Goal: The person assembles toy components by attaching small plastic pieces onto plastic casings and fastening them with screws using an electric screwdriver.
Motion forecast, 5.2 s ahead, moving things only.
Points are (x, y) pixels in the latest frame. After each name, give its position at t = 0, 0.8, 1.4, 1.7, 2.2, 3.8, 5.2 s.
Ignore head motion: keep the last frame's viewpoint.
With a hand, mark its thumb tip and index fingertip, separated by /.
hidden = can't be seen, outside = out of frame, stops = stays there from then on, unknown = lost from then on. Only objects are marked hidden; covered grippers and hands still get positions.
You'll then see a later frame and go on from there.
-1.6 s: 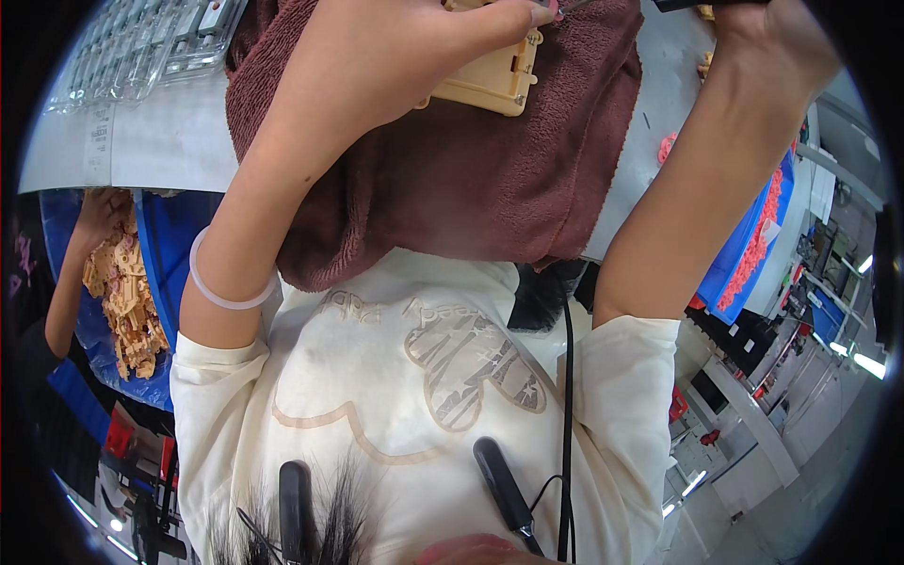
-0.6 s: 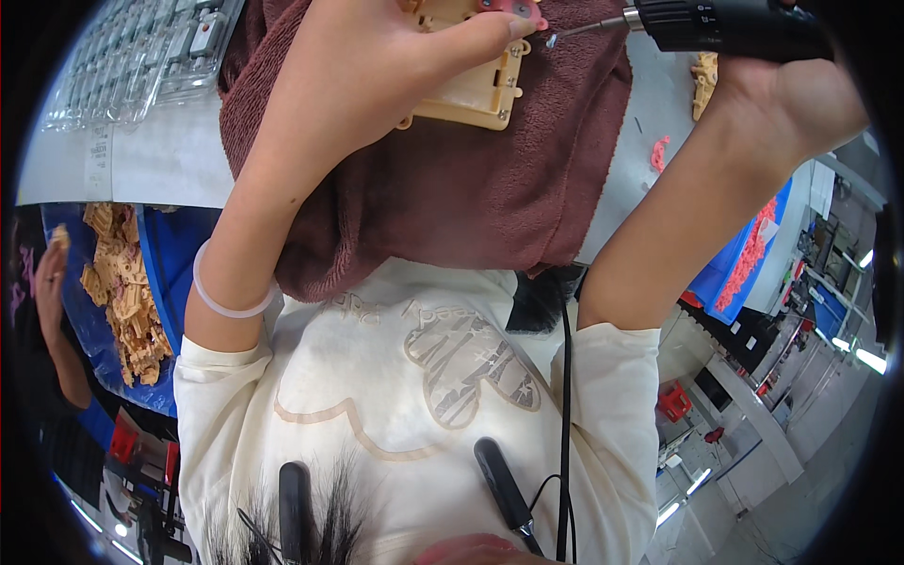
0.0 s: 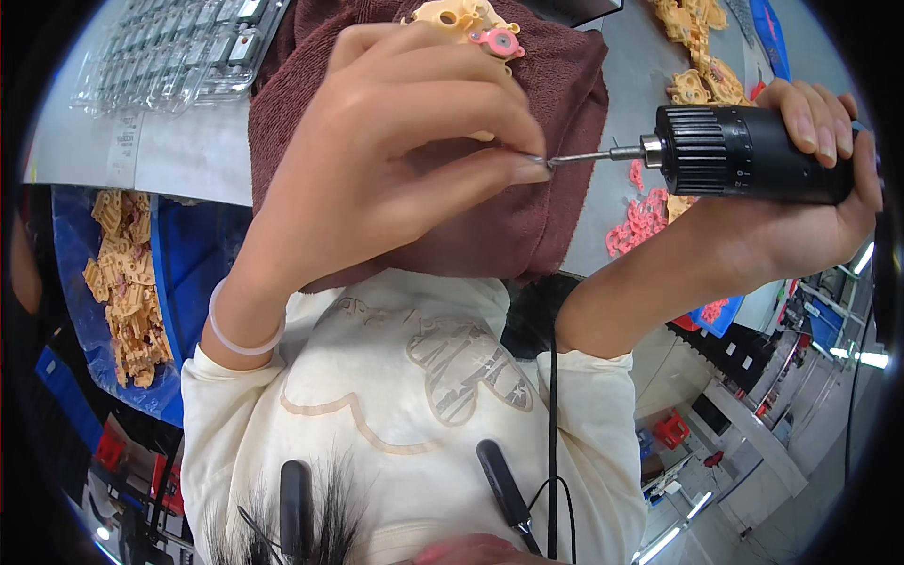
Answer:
black electric screwdriver: (749, 153) (780, 173) (785, 136) (757, 79) (721, 27) outside (725, 68)
beige plastic casing with pink piece: (459, 35) (459, 35) (464, 70) (468, 74) (484, 87) hidden (482, 73)
left hand: (477, 164)/(489, 144) (317, 275)/(235, 276) (484, 50)/(461, 19) (475, 48)/(493, 1) (494, 75)/(506, 39) unknown
right hand: (860, 175)/(853, 132) (878, 286)/(832, 127) unknown

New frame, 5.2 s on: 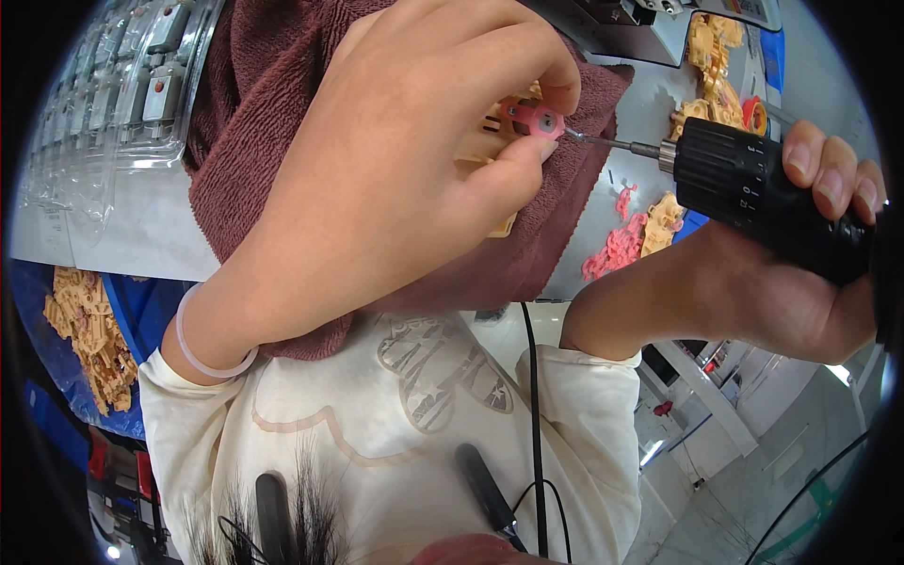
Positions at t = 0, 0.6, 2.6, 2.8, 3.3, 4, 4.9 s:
black electric screwdriver: (770, 195) (753, 193) (767, 290) (757, 291) (606, 353) (631, 418) (600, 89)
brown towel: (275, 148) (275, 148) (275, 148) (275, 148) (347, 177) (372, 152) (438, 180)
left hand: (512, 148)/(535, 103) (512, 168)/(553, 102) (105, 352)/(61, 343) (146, 325)/(130, 306) (337, 308)/(314, 276) (314, 259)/(301, 247) (232, 284)/(207, 246)
right hand: (865, 308)/(859, 249) (856, 325)/(847, 253) (798, 294)/(817, 257) (793, 286)/(812, 234) (661, 370)/(765, 133) (710, 389)/(702, 324) (605, 126)/(665, 65)

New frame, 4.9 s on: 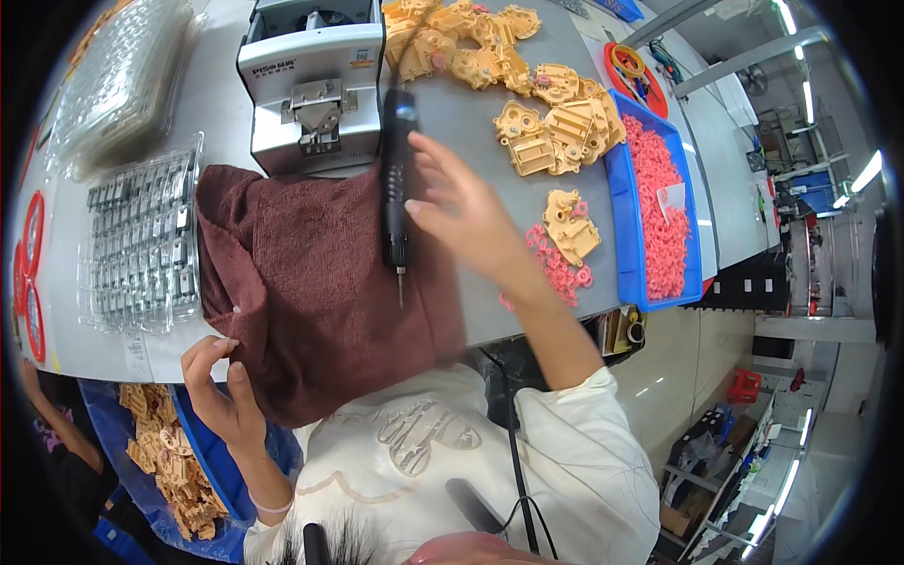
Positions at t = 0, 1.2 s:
left hand: (232, 362)/(218, 344) (282, 305)/(235, 244)
right hand: (414, 196)/(434, 119) (304, 258)/(282, 246)

